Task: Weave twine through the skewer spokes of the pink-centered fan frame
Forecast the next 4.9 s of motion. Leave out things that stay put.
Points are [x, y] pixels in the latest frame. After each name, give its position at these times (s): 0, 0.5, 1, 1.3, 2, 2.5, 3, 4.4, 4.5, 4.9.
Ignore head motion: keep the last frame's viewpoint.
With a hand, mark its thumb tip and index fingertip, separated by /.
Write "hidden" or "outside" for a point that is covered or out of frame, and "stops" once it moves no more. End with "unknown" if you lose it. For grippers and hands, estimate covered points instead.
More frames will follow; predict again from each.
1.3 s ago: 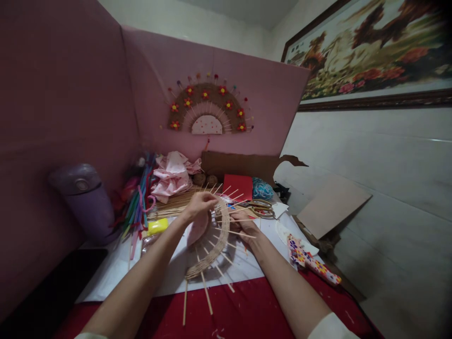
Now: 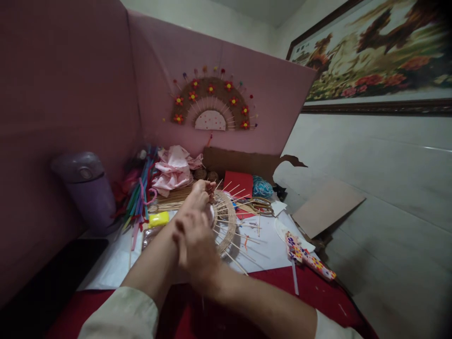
pink-centered skewer fan frame with twine: hidden [217, 222] [215, 224] [218, 220] [203, 215] [200, 215] [196, 212] [199, 214] stops
right hand: [179, 234]/[175, 228] [190, 265]/[186, 272] [227, 210]/[234, 206] [229, 211]/[232, 210] [247, 197]/[240, 193] [235, 209]/[231, 208] [248, 200]/[244, 205] [226, 223]/[227, 226] stops

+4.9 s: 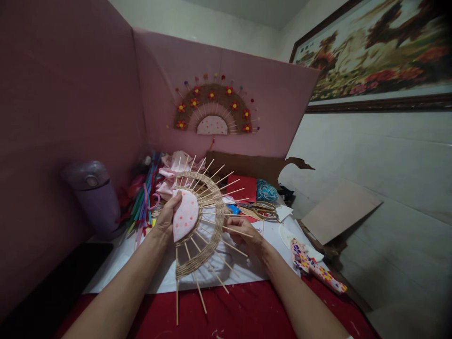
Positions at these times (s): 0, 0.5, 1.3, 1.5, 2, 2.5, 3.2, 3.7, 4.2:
left hand: [182, 194]/[185, 193] [181, 194]/[185, 193] [184, 200]/[186, 196] [183, 199]/[184, 195] [181, 199]/[182, 194] [180, 198]/[182, 194] [178, 196]/[180, 193] [183, 198]/[185, 195] [195, 203]/[194, 198]
right hand: [225, 228]/[230, 230] [228, 230]/[229, 232] [231, 221]/[232, 223] [235, 215]/[232, 219] [237, 214]/[239, 220] [240, 214]/[241, 221] [235, 218]/[238, 226] [225, 233]/[229, 235] unknown

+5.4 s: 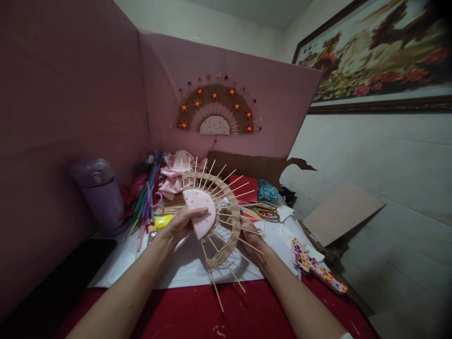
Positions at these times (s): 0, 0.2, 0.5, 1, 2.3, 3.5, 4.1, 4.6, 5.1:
pink-centered skewer fan frame with twine: [215, 213] [215, 212] [215, 210] [205, 204] [195, 198] stops
left hand: [207, 212]/[207, 203] [207, 211]/[206, 203] [207, 210]/[207, 204] [196, 199]/[196, 194] [186, 195]/[186, 190] [186, 195]/[185, 191] stops

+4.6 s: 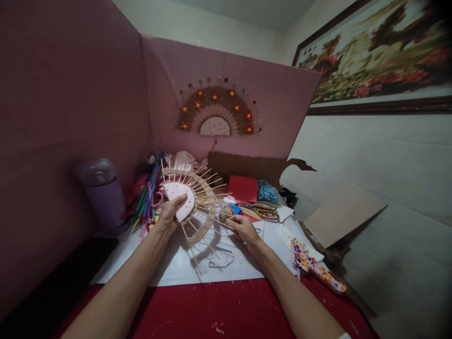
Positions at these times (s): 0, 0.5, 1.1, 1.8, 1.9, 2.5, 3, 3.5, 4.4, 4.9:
pink-centered skewer fan frame with twine: [195, 202] [194, 201] [194, 202] [194, 202] [194, 202] [195, 202] [202, 201] [194, 193] [187, 189] [194, 200]
left hand: [188, 197]/[186, 193] [187, 197]/[187, 193] [187, 198]/[186, 194] [187, 198]/[186, 194] [187, 198]/[187, 194] [187, 197]/[187, 193] [192, 197]/[192, 193] [185, 190]/[183, 187] [180, 188]/[176, 185] [188, 195]/[184, 193]
right hand: [225, 219]/[229, 225] [225, 219]/[229, 226] [225, 220]/[229, 226] [225, 220]/[228, 226] [225, 220]/[228, 226] [227, 219]/[230, 224] [223, 225]/[224, 228] [226, 220]/[224, 223] [232, 216]/[231, 220] [223, 229]/[220, 228]

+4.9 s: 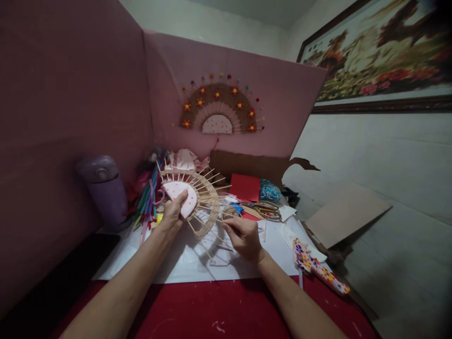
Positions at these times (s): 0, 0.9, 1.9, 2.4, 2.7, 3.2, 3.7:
pink-centered skewer fan frame with twine: [196, 198] [192, 203] [192, 203] [192, 203] [192, 204] stops
left hand: [189, 193]/[186, 191] [183, 197]/[176, 194] [223, 217]/[224, 219] [224, 219]/[227, 220] [222, 220]/[227, 221] [221, 218]/[227, 221] [222, 216]/[227, 218]
right hand: [224, 227]/[221, 226] [221, 229]/[220, 230] [233, 216]/[233, 213] [228, 219]/[227, 220] [228, 219]/[224, 218] [241, 210]/[237, 213] [227, 217]/[224, 217]

